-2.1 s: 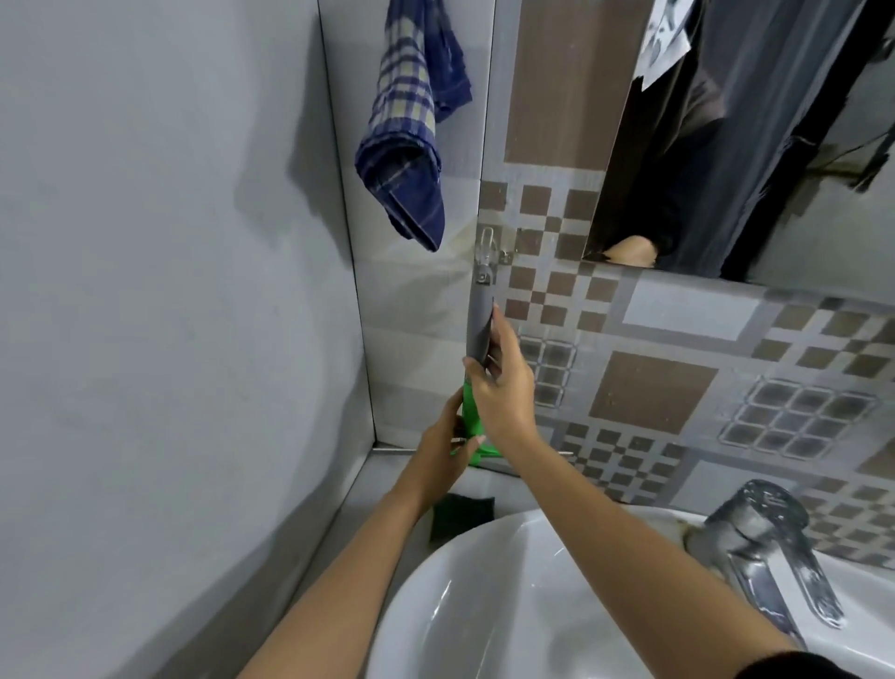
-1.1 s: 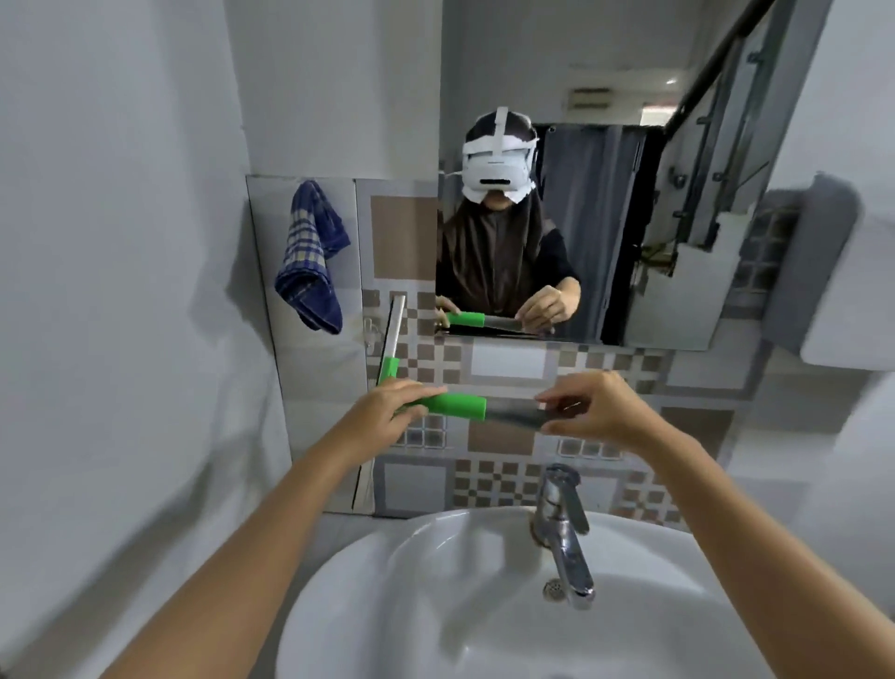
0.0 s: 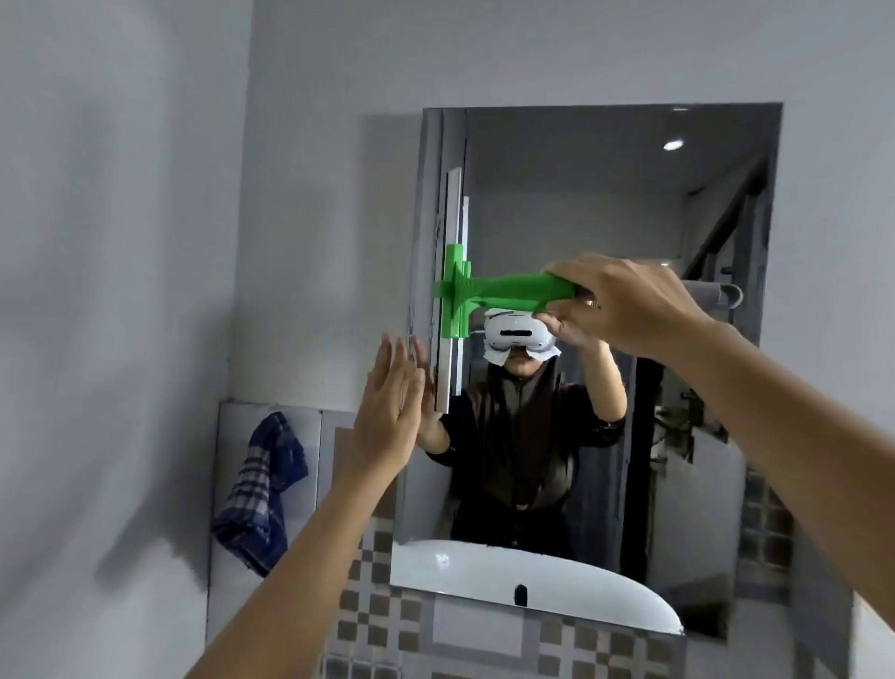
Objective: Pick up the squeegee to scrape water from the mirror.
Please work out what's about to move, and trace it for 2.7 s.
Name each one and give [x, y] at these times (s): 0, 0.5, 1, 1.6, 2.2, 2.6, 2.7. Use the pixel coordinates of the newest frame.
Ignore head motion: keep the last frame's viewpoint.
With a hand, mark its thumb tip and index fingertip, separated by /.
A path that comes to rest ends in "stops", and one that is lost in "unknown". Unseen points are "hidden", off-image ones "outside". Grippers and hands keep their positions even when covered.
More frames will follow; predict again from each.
green and grey squeegee: [515, 291] [482, 229] [480, 213] [569, 219] [669, 219] [695, 236] [700, 245]
left hand: [423, 367]/[405, 332] [468, 420]/[413, 367] stops
right hand: [549, 300]/[543, 277] [507, 240]/[505, 223] [508, 218]/[504, 210] [600, 237]/[600, 208] [682, 251]/[696, 192] [687, 279]/[721, 222] [685, 283]/[726, 230]

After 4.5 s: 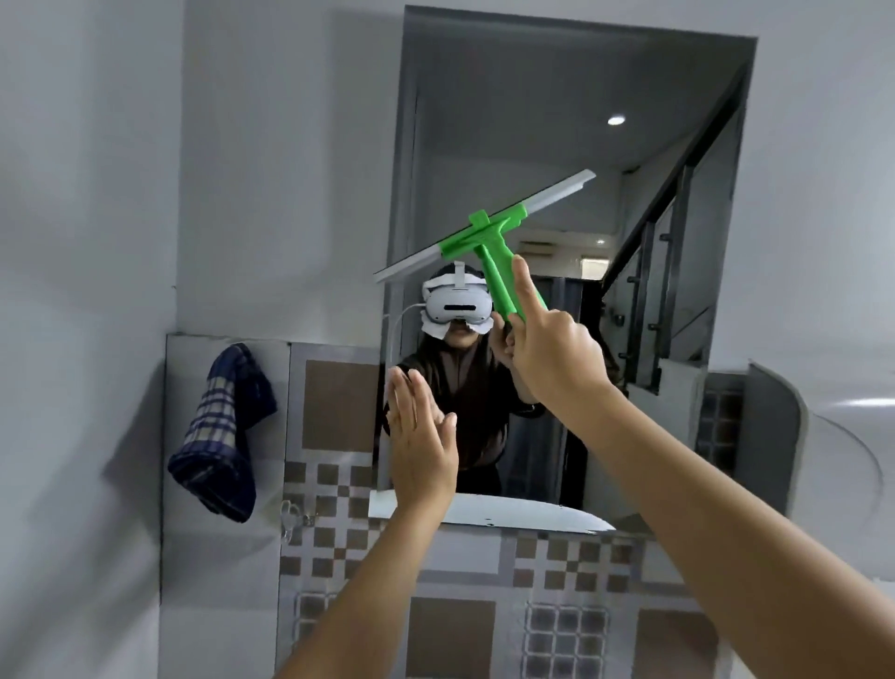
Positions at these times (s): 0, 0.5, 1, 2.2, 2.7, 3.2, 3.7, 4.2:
green and grey squeegee: [503, 266] [585, 296] [616, 317] [609, 405] [515, 377] [485, 381] [540, 392] [622, 417]
left hand: [452, 411]/[407, 372] [458, 416]/[413, 370] [459, 415]/[414, 369] [457, 423]/[415, 378] [447, 459]/[413, 396] [461, 507]/[416, 444] [445, 498]/[411, 456] [437, 328]/[414, 289]
right hand: [519, 313]/[522, 252] [610, 328]/[598, 271] [638, 362]/[636, 302] [583, 435]/[632, 396] [488, 411]/[535, 371] [517, 438]/[510, 374] [602, 447]/[562, 387] [696, 497]/[649, 432]

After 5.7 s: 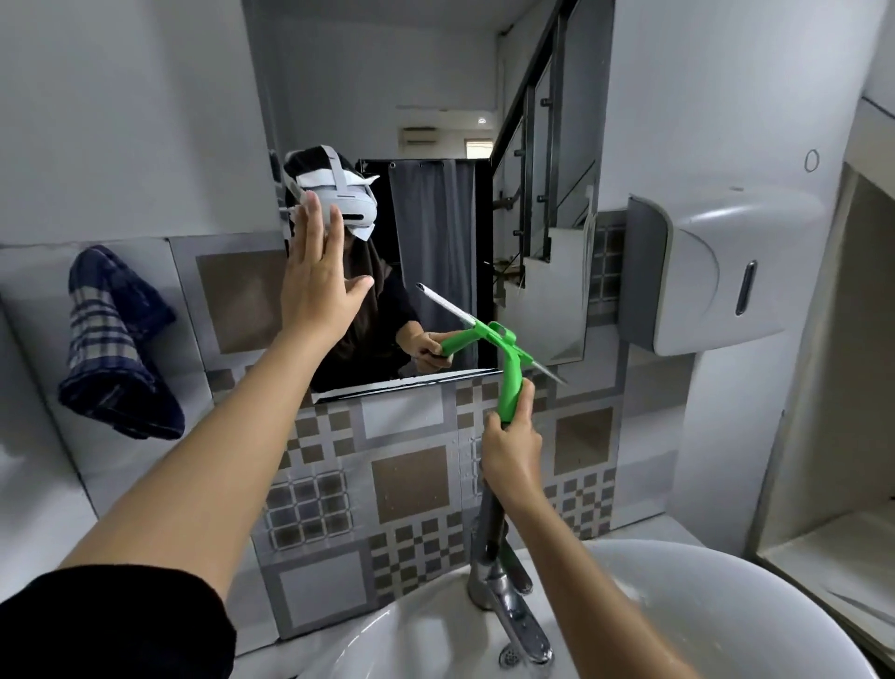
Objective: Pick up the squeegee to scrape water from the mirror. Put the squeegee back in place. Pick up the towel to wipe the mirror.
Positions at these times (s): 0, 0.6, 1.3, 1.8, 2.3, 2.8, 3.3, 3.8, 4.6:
green and grey squeegee: [510, 384] [420, 412] [415, 457] [330, 467] [221, 523] [195, 532] [185, 594] [225, 609] [238, 570]
left hand: [367, 273]/[329, 202] [359, 315]/[332, 246] [368, 345]/[350, 308] [329, 457]/[339, 417] [227, 532]/[227, 499] [213, 546]/[203, 516] [236, 600]/[196, 551] [263, 633]/[223, 579] [203, 577]/[202, 545]
right hand: [494, 411]/[526, 367] [419, 466]/[449, 412] [418, 502]/[437, 441] [385, 467]/[345, 414] [315, 450]/[315, 405] [233, 453]/[289, 392] [202, 548]/[223, 477] [233, 585]/[247, 518] [240, 539]/[250, 496]

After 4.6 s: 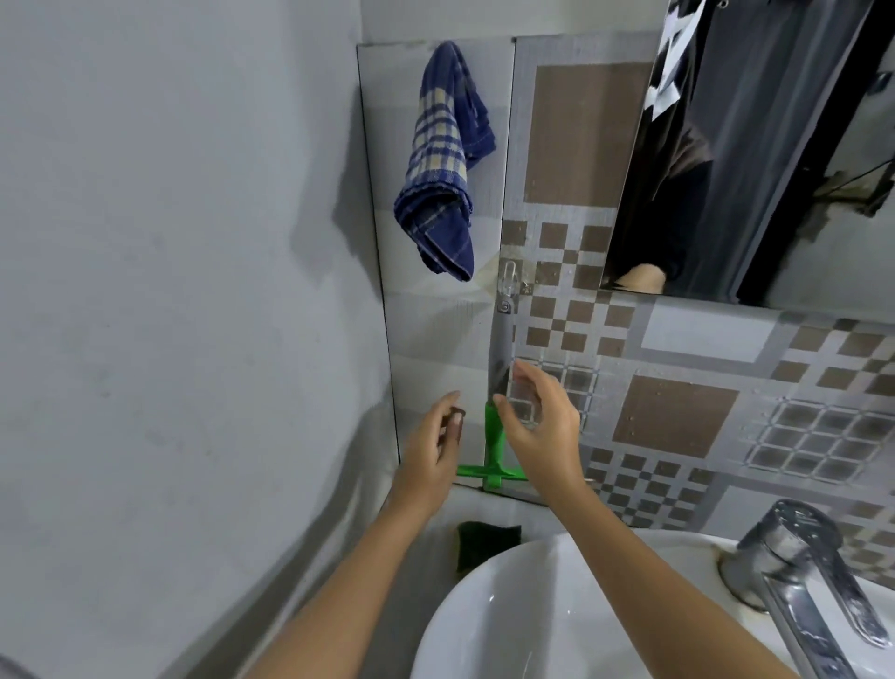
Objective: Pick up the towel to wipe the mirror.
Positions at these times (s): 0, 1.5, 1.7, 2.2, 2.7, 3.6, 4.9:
blue plaid towel: [442, 162] [660, 138] [752, 163] outside outside hidden outside
left hand: [459, 414]/[461, 387] outside outside outside outside outside [749, 126]/[734, 30]
right hand: [496, 396]/[511, 360] outside outside outside outside unknown

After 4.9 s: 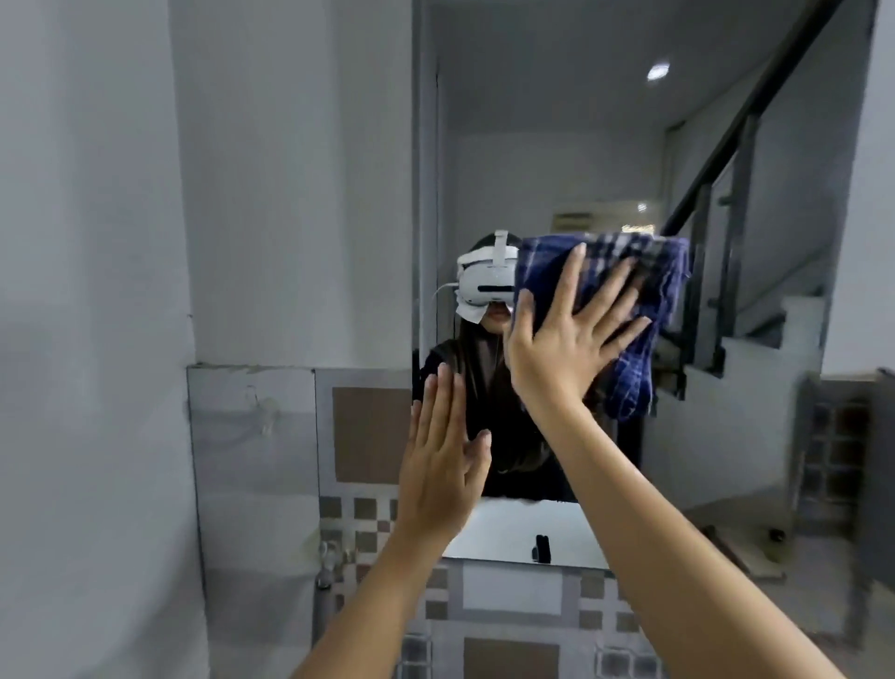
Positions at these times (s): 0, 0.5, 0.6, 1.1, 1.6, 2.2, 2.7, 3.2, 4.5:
blue plaid towel: [604, 311] [656, 331] [732, 318] [544, 370] [753, 470] [512, 495] [504, 491] [709, 563] [373, 624]
left hand: [486, 433]/[457, 376] [471, 432]/[455, 386] [472, 333]/[456, 294] [468, 256]/[458, 200] [472, 276]/[449, 237] [442, 404]/[437, 361] [432, 478]/[423, 432] [452, 449]/[422, 404] [381, 544]/[398, 533]
right hand: [528, 292]/[585, 247] [614, 390]/[594, 332] [670, 352]/[677, 286] [472, 383]/[500, 332] [693, 457]/[740, 415] [447, 489]/[486, 452] [460, 543]/[451, 496] [652, 536]/[707, 509] [424, 591]/[422, 548]

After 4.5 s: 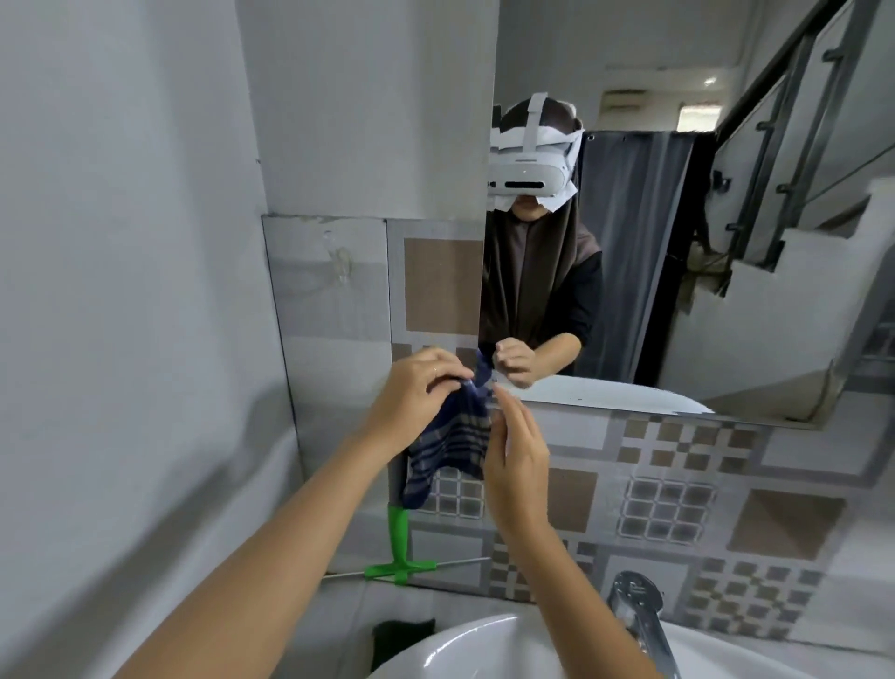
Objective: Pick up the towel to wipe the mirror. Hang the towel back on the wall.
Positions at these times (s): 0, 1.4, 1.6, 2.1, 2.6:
blue plaid towel: [450, 437] [349, 323] [340, 271] [323, 309] [335, 310]
left hand: [455, 378]/[470, 370] [309, 238]/[311, 226] [301, 200]/[308, 192] [316, 239]/[327, 236] [323, 267]/[327, 244]
right hand: [494, 414]/[491, 382] [387, 249]/[390, 260] [381, 213]/[376, 225] [344, 242]/[346, 242] [339, 255]/[343, 240]

